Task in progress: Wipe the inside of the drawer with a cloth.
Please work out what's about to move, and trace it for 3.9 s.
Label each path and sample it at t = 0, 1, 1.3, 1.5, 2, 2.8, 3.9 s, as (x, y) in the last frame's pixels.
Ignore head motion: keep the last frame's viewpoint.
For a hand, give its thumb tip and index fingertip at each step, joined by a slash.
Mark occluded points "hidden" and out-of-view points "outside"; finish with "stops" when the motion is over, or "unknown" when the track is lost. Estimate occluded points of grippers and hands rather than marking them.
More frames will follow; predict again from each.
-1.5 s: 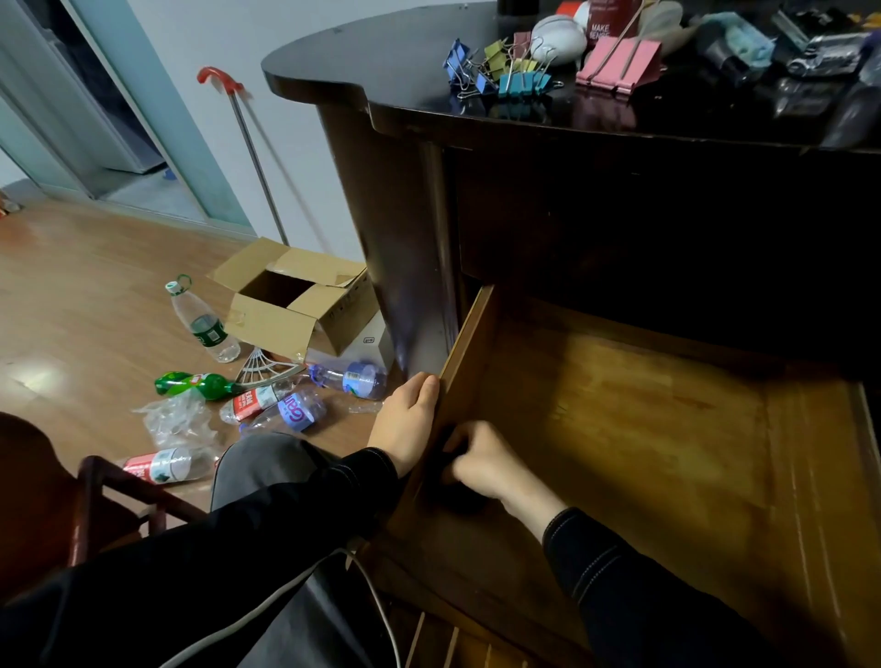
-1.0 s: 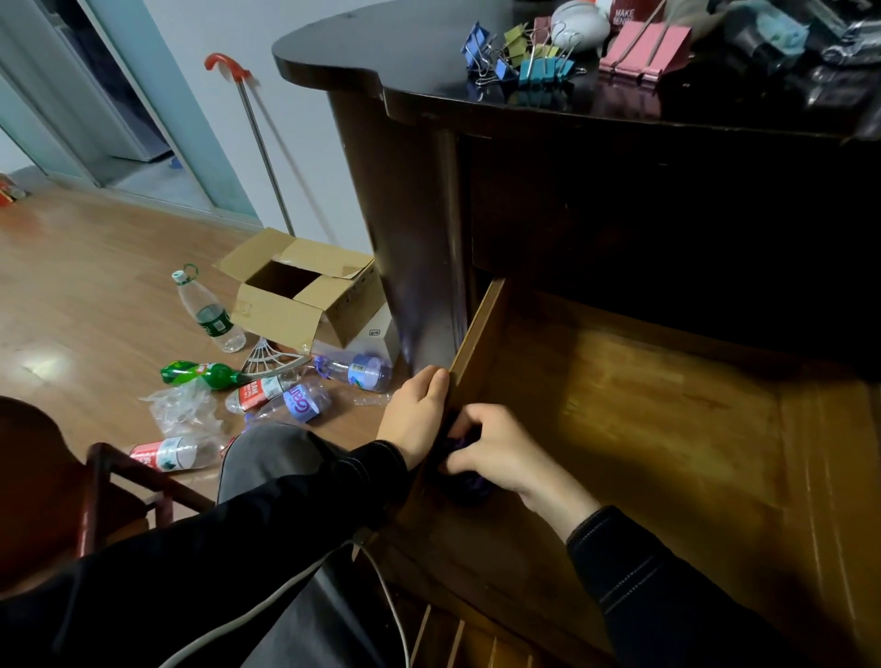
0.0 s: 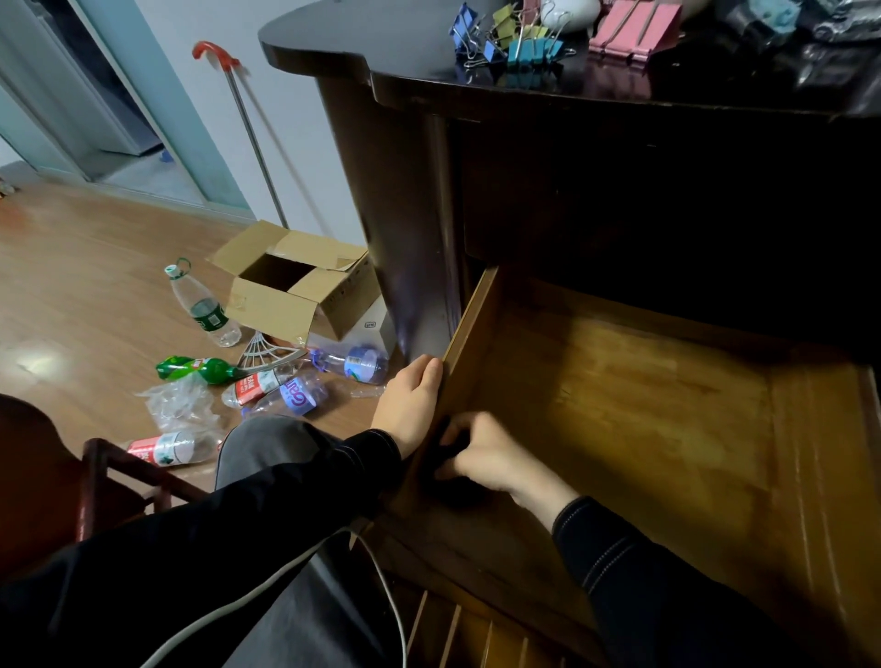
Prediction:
purple cloth: (446, 466) (444, 469) (441, 465) (469, 397) (430, 485) stops
right hand: (433, 472)/(439, 444) (418, 480)/(432, 451) (417, 486)/(429, 458) (451, 390)/(465, 379) (404, 506)/(421, 481) (393, 501)/(422, 483) (422, 513)/(432, 486)

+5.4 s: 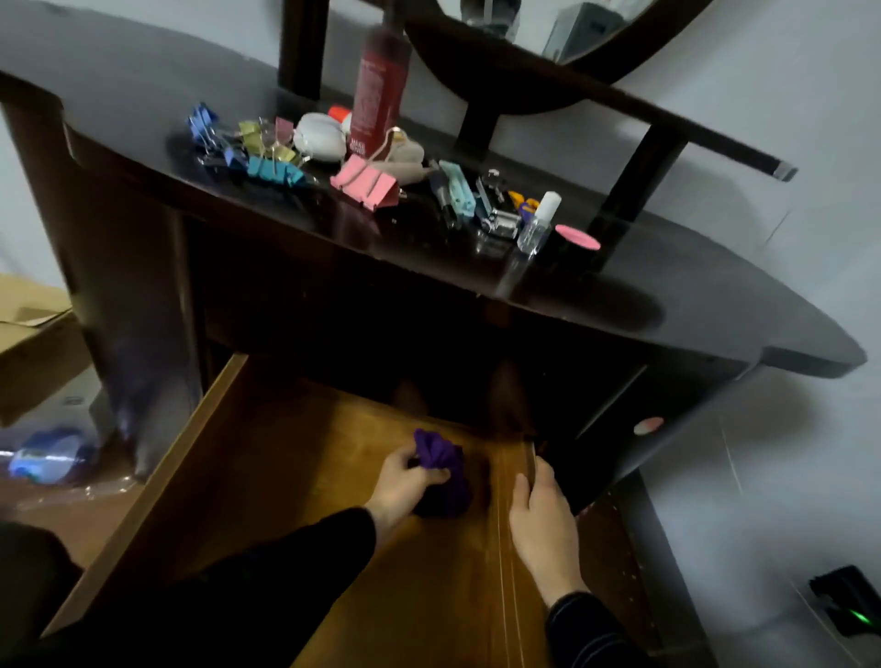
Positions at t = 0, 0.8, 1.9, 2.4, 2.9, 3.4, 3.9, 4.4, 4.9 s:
purple cloth: (440, 471) (482, 438) (483, 463) (482, 448) (493, 449) (486, 479) (485, 462) (502, 459) (490, 461)
left hand: (449, 474)/(442, 452) (483, 444)/(479, 435) (477, 469)/(483, 451) (476, 454)/(483, 443) (491, 444)/(491, 440) (468, 490)/(486, 483) (477, 466)/(488, 456) (511, 448)/(514, 453) (499, 479)/(493, 447)
right hand: (521, 472)/(532, 449) (524, 474)/(535, 453) (524, 472)/(538, 452) (524, 472)/(538, 451) (524, 472)/(538, 451) (525, 471)/(538, 452) (538, 476)/(532, 465) (537, 477)/(528, 476) (537, 477)/(529, 475)

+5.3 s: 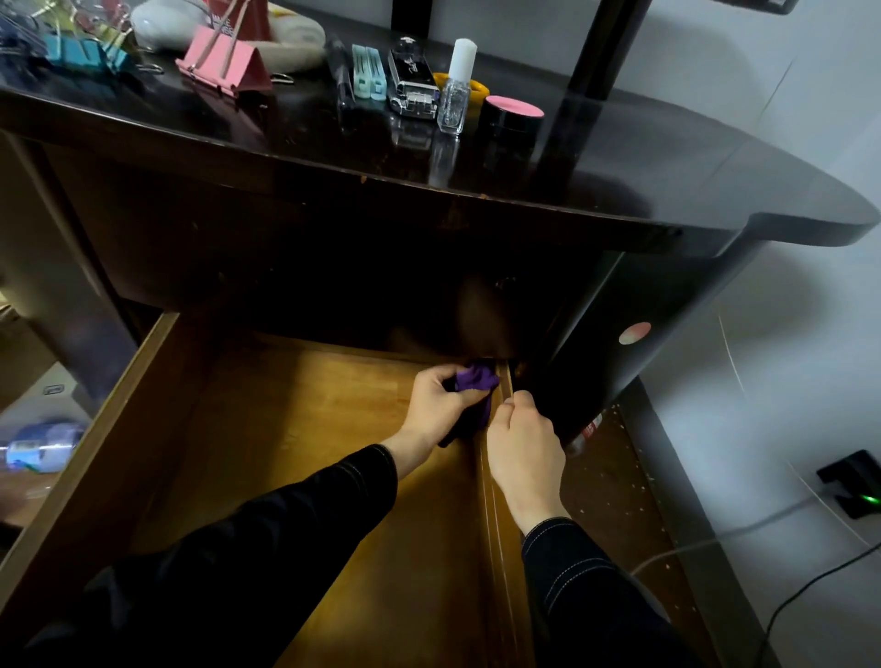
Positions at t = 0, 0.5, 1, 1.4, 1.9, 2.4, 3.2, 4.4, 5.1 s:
purple cloth: (472, 393) (470, 386) (476, 390) (474, 410) (465, 432) (466, 432) (467, 441) (482, 429) (474, 457)
left hand: (484, 389)/(483, 386) (488, 370)/(482, 373) (481, 398)/(482, 388) (475, 422)/(478, 406) (464, 441)/(470, 428) (467, 435)/(474, 425) (472, 445)/(477, 433) (486, 447)/(494, 417) (479, 460)/(489, 437)
right hand: (514, 400)/(509, 399) (513, 401)/(509, 401) (513, 400)/(508, 402) (519, 400)/(508, 398) (519, 401)/(507, 400) (520, 402)/(507, 400) (522, 406)/(520, 402) (536, 436)/(518, 448) (536, 437)/(519, 449)

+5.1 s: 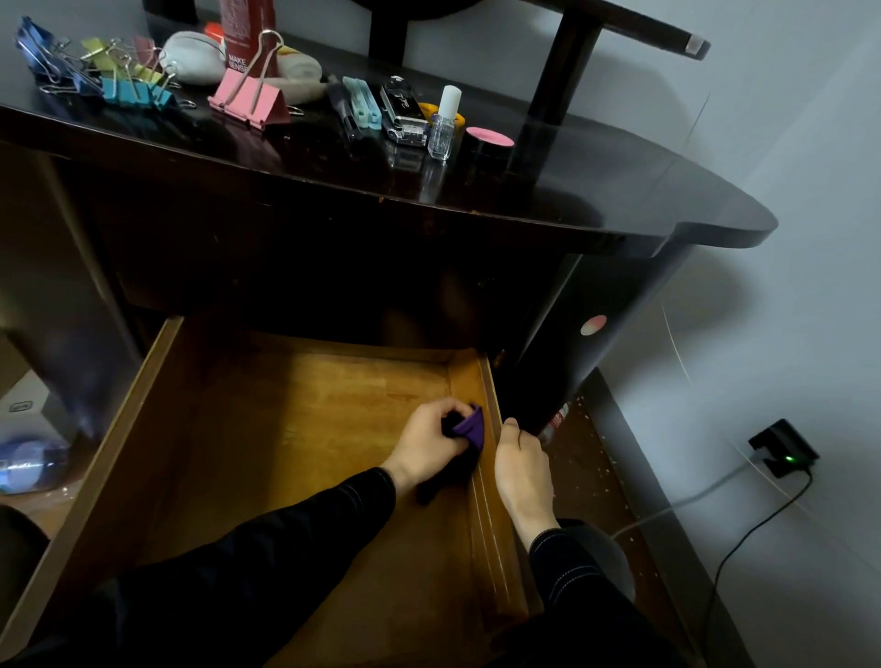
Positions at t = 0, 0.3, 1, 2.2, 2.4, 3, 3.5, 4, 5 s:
purple cloth: (463, 438) (456, 457) (470, 422) (464, 470) (473, 475) (472, 480) (479, 473) (466, 525) (463, 548)
left hand: (466, 440)/(475, 420) (457, 465)/(465, 440) (473, 436)/(475, 414) (464, 472)/(472, 452) (470, 488)/(482, 469) (463, 488)/(481, 475) (472, 489)/(487, 475) (460, 522)/(477, 511) (461, 536)/(483, 530)
right hand: (515, 417)/(500, 430) (517, 417)/(501, 431) (516, 416)/(499, 431) (510, 444)/(488, 453) (511, 444)/(485, 462) (514, 444)/(486, 463) (513, 445)/(487, 461) (518, 444)/(496, 460) (518, 473)/(502, 486)

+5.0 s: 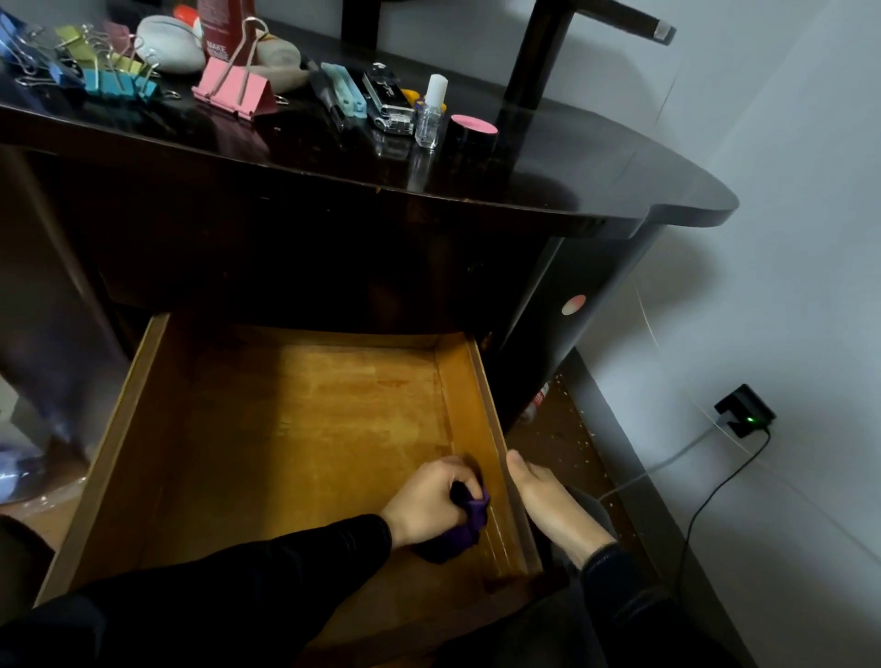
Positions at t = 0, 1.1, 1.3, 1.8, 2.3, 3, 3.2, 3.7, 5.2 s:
purple cloth: (463, 521) (482, 531) (474, 538) (487, 535) (485, 560) (511, 549) (487, 551) (445, 407) (580, 286)
left hand: (459, 510)/(480, 503) (480, 530)/(500, 516) (472, 532)/(491, 523) (496, 550)/(494, 528) (492, 574)/(500, 565) (519, 571)/(520, 558) (482, 572)/(487, 548) (440, 406)/(439, 402) (554, 212)/(518, 200)
right hand: (511, 447)/(495, 461) (555, 470)/(520, 497) (556, 470)/(519, 497) (557, 470)/(521, 498) (558, 469)/(524, 496) (560, 469)/(523, 498) (561, 470)/(524, 497) (560, 471)/(524, 498) (550, 286)/(559, 248)

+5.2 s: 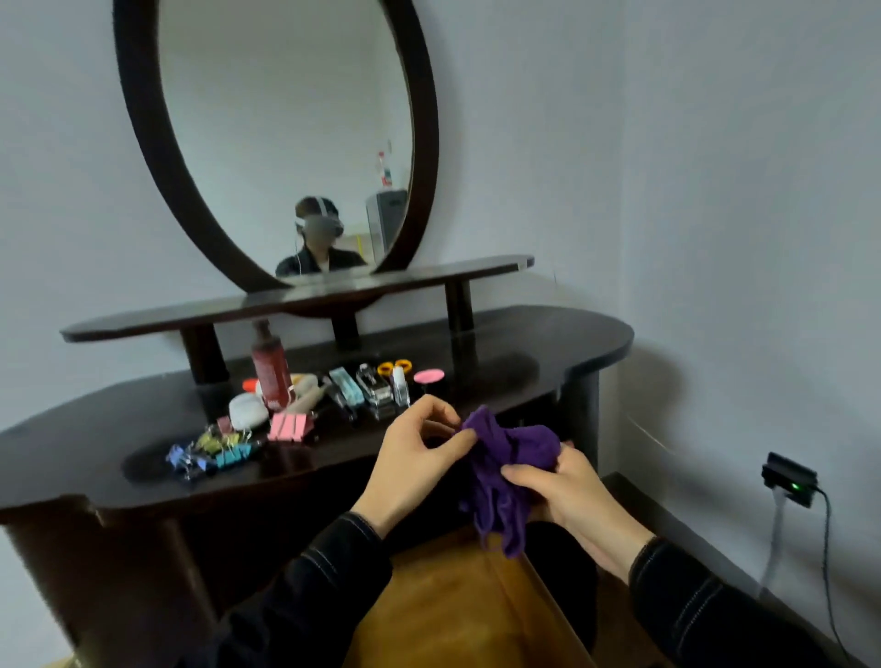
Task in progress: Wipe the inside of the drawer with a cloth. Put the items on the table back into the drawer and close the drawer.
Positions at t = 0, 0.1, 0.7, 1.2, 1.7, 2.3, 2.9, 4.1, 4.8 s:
purple cloth: (504, 471) (509, 441) (496, 350) stops
pale teal slim stick: (341, 387) (341, 387) (341, 387) (341, 387) (340, 370) (350, 384) (368, 410) (447, 593) outside
light blue slim stick: (351, 386) (351, 386) (351, 386) (351, 386) (348, 369) (358, 382) (379, 408) (493, 576) outside
left hand: (475, 434)/(456, 432) (450, 409)/(434, 413) (408, 407)/(405, 411) (392, 392)/(390, 400) (370, 396)/(365, 389) (377, 402)/(374, 403) (396, 464)/(399, 434) (454, 626)/(465, 596) (466, 654)/(467, 633)
right hand: (499, 470)/(497, 442) (510, 433)/(508, 411) (483, 372)/(495, 351) (433, 356)/(433, 340) (407, 362)/(411, 356) (408, 363)/(415, 363) (420, 387)/(421, 375) (492, 591)/(486, 571) (498, 645)/(474, 612)

